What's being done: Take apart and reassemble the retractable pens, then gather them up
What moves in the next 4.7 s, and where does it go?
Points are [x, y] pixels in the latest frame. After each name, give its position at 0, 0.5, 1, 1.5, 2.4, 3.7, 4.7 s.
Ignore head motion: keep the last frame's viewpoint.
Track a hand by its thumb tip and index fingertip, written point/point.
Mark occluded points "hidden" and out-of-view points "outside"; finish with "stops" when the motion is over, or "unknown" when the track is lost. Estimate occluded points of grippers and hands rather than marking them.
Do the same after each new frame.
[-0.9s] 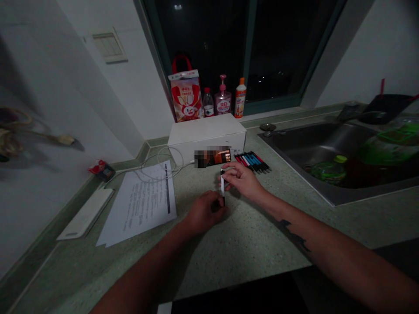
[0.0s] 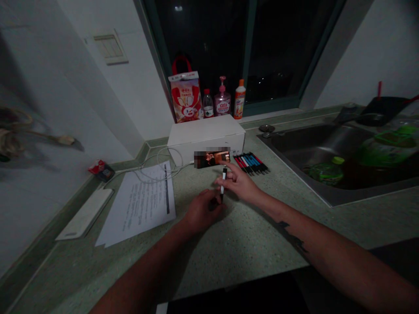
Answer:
black and white retractable pen: [223, 184] [253, 155] hidden hidden hidden hidden hidden
bunch of red, blue and black pens: [251, 163] [251, 163] [249, 163] [269, 171] [288, 167] [231, 177] [211, 183]
left hand: [220, 207]/[219, 207] [218, 203]/[221, 194] [218, 203]/[222, 197] [213, 197]/[216, 194] [222, 198]/[209, 186] [219, 185]/[211, 183] [213, 189]/[210, 191]
right hand: [217, 183]/[215, 167] [257, 160]/[252, 151] [242, 167]/[252, 156] [260, 167]/[259, 164] [236, 176]/[239, 169] [220, 184]/[217, 169] [226, 176]/[222, 172]

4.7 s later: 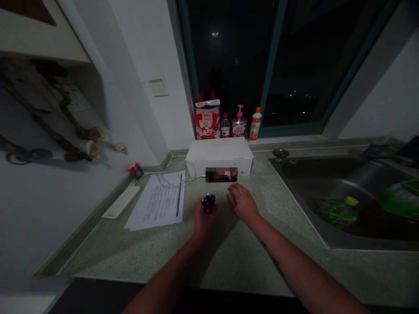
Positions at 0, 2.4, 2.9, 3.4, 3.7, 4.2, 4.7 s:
bunch of red, blue and black pens: [208, 203] [216, 214] [216, 214] [217, 208] [206, 203] [161, 194] [167, 195]
left hand: [216, 204]/[213, 205] [217, 209]/[225, 209] [220, 213]/[220, 210] [222, 210]/[222, 208] [215, 208]/[210, 205] [162, 201]/[156, 196] [170, 198]/[163, 197]
right hand: [230, 194]/[227, 189] [210, 223]/[210, 200] [209, 223]/[210, 201] [211, 218]/[211, 198] [223, 217]/[226, 197] [291, 265]/[292, 242] [359, 211]/[362, 208]

